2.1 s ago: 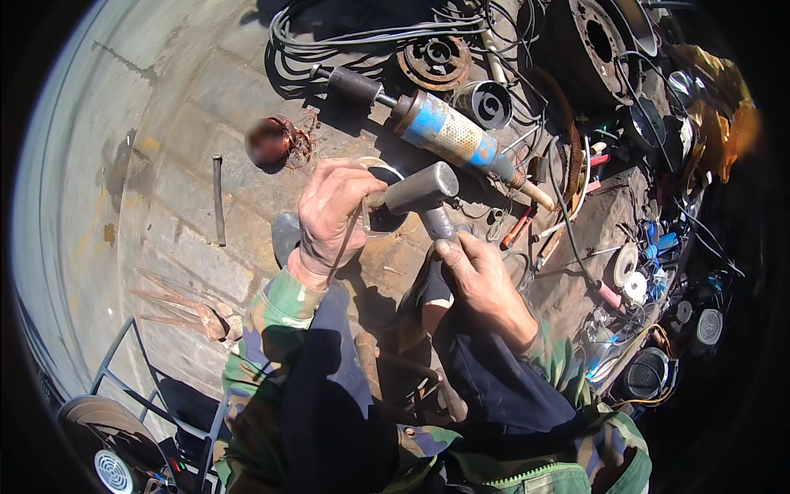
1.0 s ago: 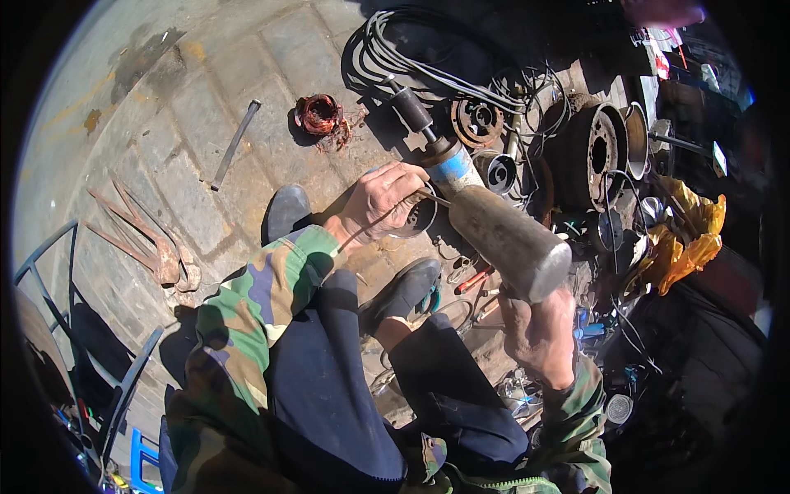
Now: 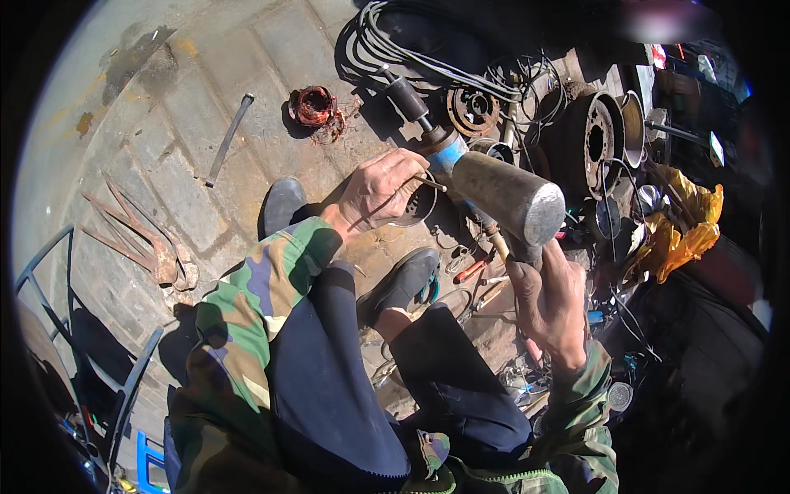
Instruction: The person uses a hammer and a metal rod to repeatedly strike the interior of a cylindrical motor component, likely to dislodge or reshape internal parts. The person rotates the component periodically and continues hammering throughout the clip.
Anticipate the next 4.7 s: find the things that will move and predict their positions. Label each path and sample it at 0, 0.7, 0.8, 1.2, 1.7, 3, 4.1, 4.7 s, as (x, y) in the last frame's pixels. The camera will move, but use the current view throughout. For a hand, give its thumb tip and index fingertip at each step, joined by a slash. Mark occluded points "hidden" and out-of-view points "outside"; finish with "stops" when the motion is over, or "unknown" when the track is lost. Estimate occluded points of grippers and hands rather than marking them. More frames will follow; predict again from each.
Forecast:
steel hammer with cylindrical head: (511, 207) (457, 217) (444, 216) (439, 218) (438, 217) (512, 229) (507, 228) (517, 216)
thin metal rod: (423, 180) (392, 185) (389, 197) (376, 155) (364, 153) (419, 194) (419, 184) (415, 184)
left hand: (422, 181)/(422, 173) (407, 179)/(407, 168) (406, 180)/(410, 169) (403, 152)/(395, 141) (387, 151)/(386, 145) (397, 187)/(414, 175) (411, 178)/(411, 173) (409, 176)/(411, 170)
right hand: (511, 267)/(516, 255) (450, 257)/(445, 272) (439, 256)/(439, 273) (435, 253)/(432, 267) (434, 253)/(430, 270) (495, 276)/(488, 274) (493, 290)/(502, 272) (502, 278)/(514, 267)

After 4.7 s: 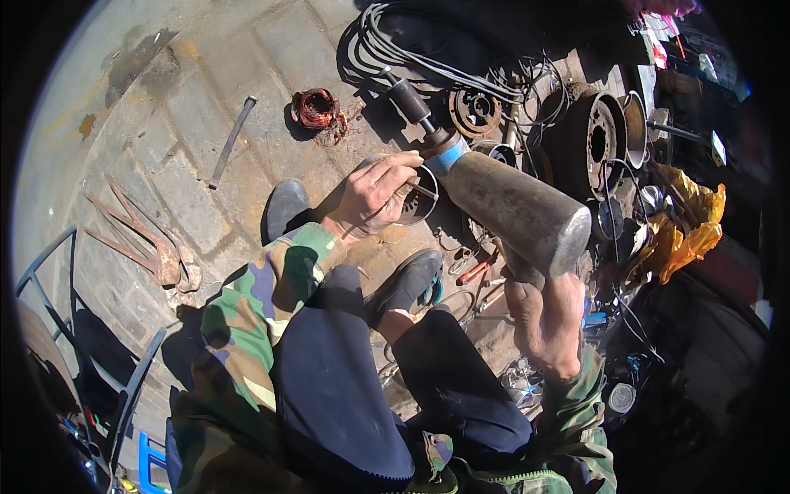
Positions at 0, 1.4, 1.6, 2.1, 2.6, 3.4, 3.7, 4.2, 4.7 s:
steel hammer with cylindrical head: (518, 219) (445, 210) (445, 210) (446, 209) (450, 209) (537, 234) (465, 210) stops
thin metal rod: (417, 186) (388, 167) (381, 164) (384, 162) (375, 209) (407, 188) (383, 158) (364, 163) (397, 216)
left hand: (412, 179)/(413, 172) (399, 162)/(393, 148) (392, 156)/(384, 140) (395, 159)/(394, 144) (407, 185)/(413, 182) (393, 189)/(414, 178) (409, 160)/(408, 145) (376, 158)/(381, 148) (390, 206)/(415, 198)
right hand: (504, 280)/(516, 269) (440, 249)/(436, 262) (440, 249)/(437, 263) (441, 248)/(440, 265) (443, 244)/(440, 262) (507, 282)/(509, 260) (456, 249)/(451, 263) (455, 257)/(450, 268) (454, 257)/(447, 267)

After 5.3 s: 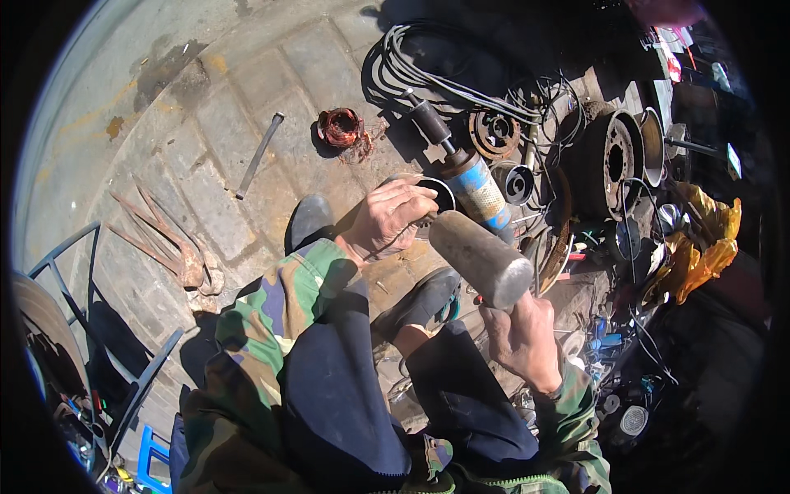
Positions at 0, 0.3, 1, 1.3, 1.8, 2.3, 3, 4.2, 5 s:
steel hammer with cylindrical head: (484, 261) (527, 279) (457, 227) (455, 229) (452, 227) (454, 226) (452, 227) (558, 312) (466, 220)
thin metal rod: (420, 222) (417, 218) (391, 195) (379, 194) (375, 199) (373, 199) (392, 245) (425, 222) (385, 208)
left hand: (413, 214)/(430, 204) (411, 213)/(428, 202) (413, 195)/(412, 184) (395, 192)/(395, 184) (392, 196)/(387, 184) (392, 200)/(385, 184) (407, 223)/(432, 218) (409, 218)/(422, 211) (415, 202)/(413, 196)
right hand: (482, 307)/(498, 306) (489, 311)/(492, 294) (454, 268)/(453, 282) (452, 265)/(450, 281) (450, 265)/(444, 276) (452, 264)/(448, 280) (450, 266)/(450, 285) (489, 320)/(494, 299) (458, 257)/(456, 274)

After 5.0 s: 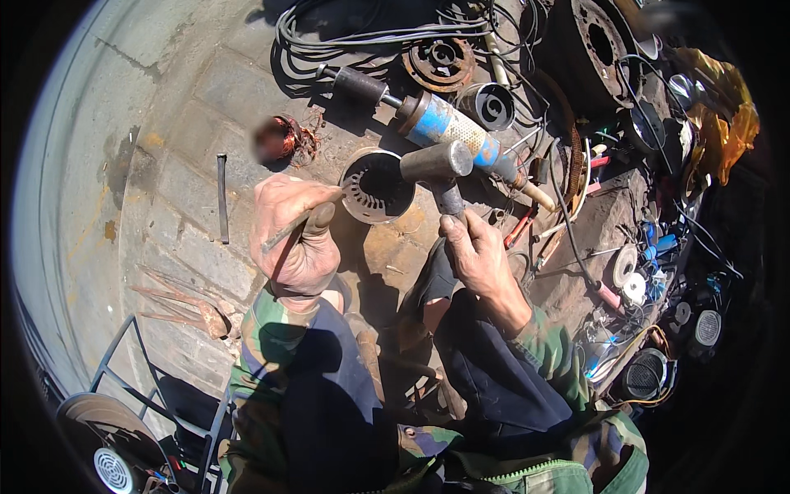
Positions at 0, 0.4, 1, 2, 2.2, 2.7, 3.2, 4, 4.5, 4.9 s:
steel hammer with cylindrical head: (439, 174) (438, 173) (439, 174) (454, 222) (554, 336) (451, 240) (456, 226) (439, 207) (440, 180) (439, 181)
thin metal rod: (300, 220) (304, 217) (304, 222) (380, 225) (393, 214) (387, 213) (393, 208) (381, 204) (339, 265) (297, 242)
left hand: (333, 196)/(326, 191) (330, 204)/(322, 198) (331, 211)/(324, 202) (367, 223)/(376, 208) (380, 219)/(384, 205) (381, 217)/(384, 204) (380, 215)/(382, 201) (370, 207)/(374, 194) (355, 237)/(361, 220) (331, 229)/(317, 212)
right hand: (443, 220)/(453, 237) (443, 220)/(449, 237) (441, 220)/(450, 237) (482, 298)/(499, 278) (477, 330)/(475, 294) (492, 292)/(495, 266) (493, 290)/(496, 259) (448, 267)/(469, 267) (447, 228)/(458, 243) (446, 229)/(453, 238)

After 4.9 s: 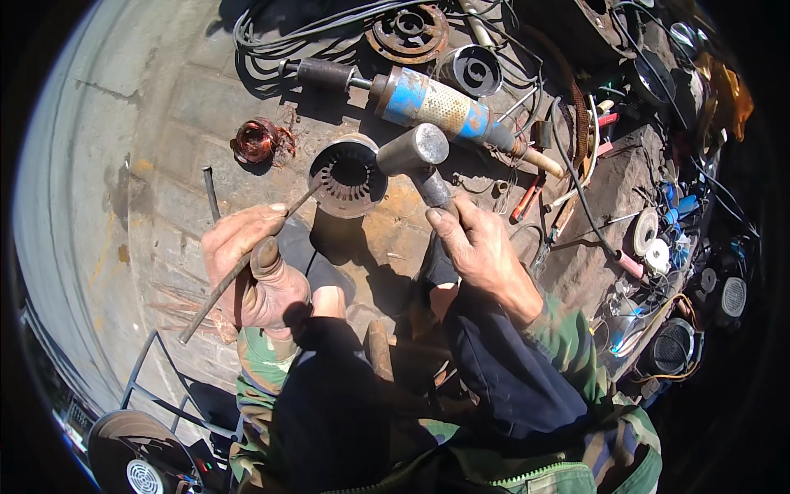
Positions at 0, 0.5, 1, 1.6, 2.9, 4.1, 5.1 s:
steel hammer with cylindrical head: (418, 162) (419, 161) (422, 159) (643, 310) (488, 241) (427, 157) (412, 165)
thin metal rod: (248, 258) (283, 236) (306, 260) (378, 210) (383, 197) (357, 216) (262, 227)
left hand: (278, 241)/(268, 223) (307, 218)/(300, 208) (335, 219)/(326, 210) (362, 215)/(359, 201) (367, 208)/(365, 193) (348, 214)/(350, 198) (281, 216)/(288, 206)
right hand: (430, 214)/(444, 222) (429, 212)/(448, 224) (432, 210)/(452, 224) (503, 336)/(511, 312) (474, 301)/(474, 270) (439, 207)/(457, 225) (426, 217)/(443, 226)

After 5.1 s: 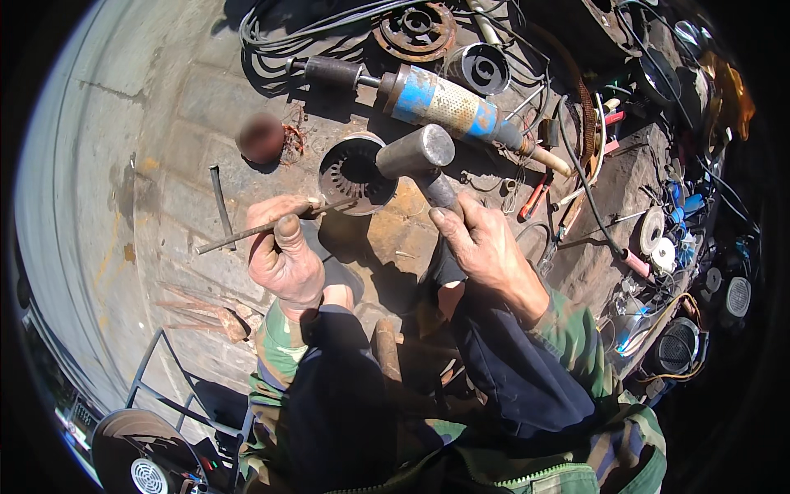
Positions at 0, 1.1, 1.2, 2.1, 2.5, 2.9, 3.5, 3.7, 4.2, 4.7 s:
steel hammer with cylindrical head: (421, 163) (443, 165) (542, 202) (679, 358) (618, 297) (505, 264) (438, 153) (431, 160) (435, 160) (442, 159)
thin metal rod: (272, 225) (387, 222) (399, 214) (403, 202) (397, 201) (388, 203) (370, 219) (292, 217) (283, 208) (360, 240)
left hand: (291, 214)/(298, 203) (380, 215)/(381, 201) (384, 212)/(384, 201) (384, 208)/(382, 196) (382, 207)/(380, 195) (372, 206)/(374, 192) (368, 213)/(365, 198) (329, 203)/(323, 190) (316, 194)/(316, 186) (373, 217)/(377, 202)
right hand: (436, 216)/(453, 224) (459, 224)/(471, 230) (509, 278)/(493, 251) (509, 327)/(520, 289) (495, 318)/(494, 284) (466, 322)/(474, 292) (446, 211)/(462, 231) (441, 211)/(458, 232) (444, 210)/(459, 232) (450, 209)/(461, 233)

